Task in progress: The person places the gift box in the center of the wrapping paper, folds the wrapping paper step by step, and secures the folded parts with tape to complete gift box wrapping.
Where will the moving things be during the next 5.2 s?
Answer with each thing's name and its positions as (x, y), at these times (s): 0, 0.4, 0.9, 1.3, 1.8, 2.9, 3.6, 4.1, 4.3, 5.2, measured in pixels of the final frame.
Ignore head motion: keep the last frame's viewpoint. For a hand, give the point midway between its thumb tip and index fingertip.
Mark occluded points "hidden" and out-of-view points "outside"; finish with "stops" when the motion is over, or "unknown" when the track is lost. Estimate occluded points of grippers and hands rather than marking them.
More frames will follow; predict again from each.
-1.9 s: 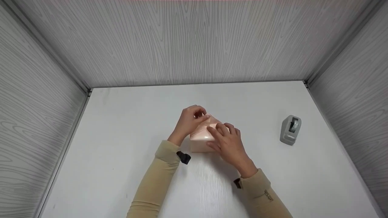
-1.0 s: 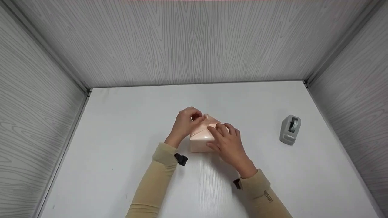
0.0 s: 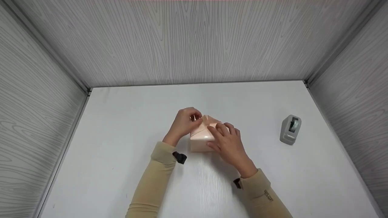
left hand: (199, 116) (203, 113) (204, 113) (205, 113) (206, 114) (206, 113) (198, 118) (199, 130) (198, 131) (200, 134)
right hand: (205, 132) (205, 132) (205, 132) (205, 132) (206, 132) (206, 132) (215, 128) (213, 126) (212, 128) (211, 132)

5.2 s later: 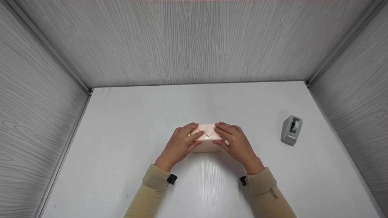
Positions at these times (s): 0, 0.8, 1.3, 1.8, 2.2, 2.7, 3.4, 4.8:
right hand: (212, 132) (210, 133) (210, 133) (211, 133) (233, 128) (289, 126) (296, 133) (293, 132)

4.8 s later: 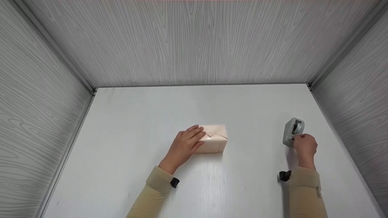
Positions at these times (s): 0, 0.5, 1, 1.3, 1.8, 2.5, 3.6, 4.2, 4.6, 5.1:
piece of clear tape: hidden hidden hidden hidden hidden (292, 145) (293, 146) (254, 141) (223, 142) (209, 137)

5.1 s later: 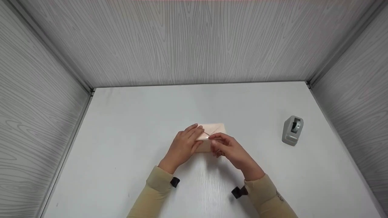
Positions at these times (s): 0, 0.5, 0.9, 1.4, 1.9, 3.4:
left hand: (201, 133) (203, 133) (203, 133) (203, 133) (202, 133) (192, 134)
right hand: (208, 138) (207, 138) (206, 141) (206, 141) (212, 144) (220, 135)

